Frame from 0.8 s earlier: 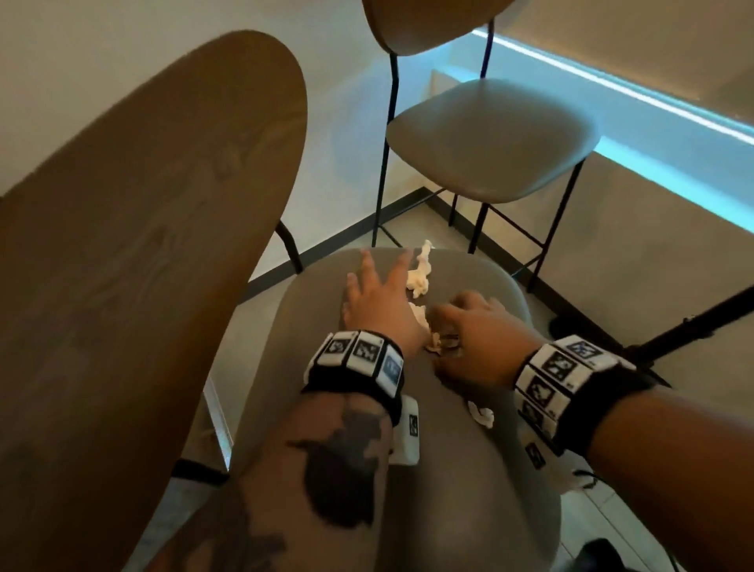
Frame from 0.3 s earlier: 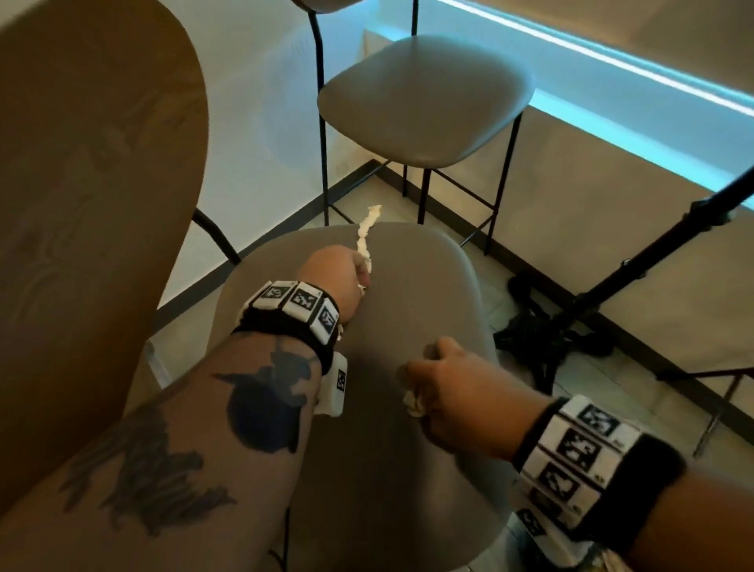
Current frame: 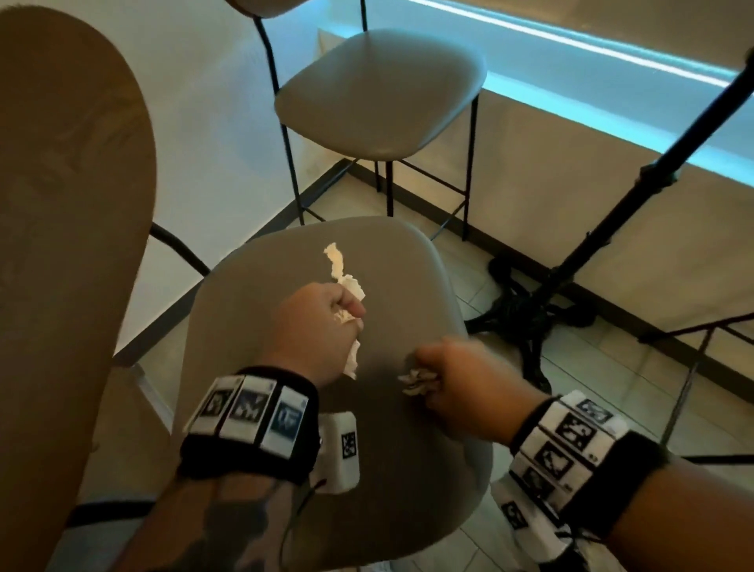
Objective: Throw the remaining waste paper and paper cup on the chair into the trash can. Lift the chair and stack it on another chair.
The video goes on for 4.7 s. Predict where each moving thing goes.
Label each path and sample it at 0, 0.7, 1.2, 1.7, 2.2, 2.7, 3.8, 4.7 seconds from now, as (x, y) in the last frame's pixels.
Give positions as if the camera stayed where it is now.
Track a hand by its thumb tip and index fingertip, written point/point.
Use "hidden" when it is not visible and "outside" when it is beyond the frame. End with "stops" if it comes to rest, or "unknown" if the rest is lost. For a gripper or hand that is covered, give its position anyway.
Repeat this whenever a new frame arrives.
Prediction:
long twisted white tissue: (349, 301) (753, 542) outside hidden hidden hidden hidden hidden
small crumpled paper wad: (418, 381) outside outside hidden hidden hidden hidden hidden
gray chair with wooden backrest: (312, 372) (312, 372) (312, 372) (312, 372) (312, 372) (312, 372) (393, 385) (491, 356)
left hand: (362, 320)/(365, 315) outside outside outside/(679, 543) unknown
right hand: (423, 387)/(407, 375) outside outside outside unknown

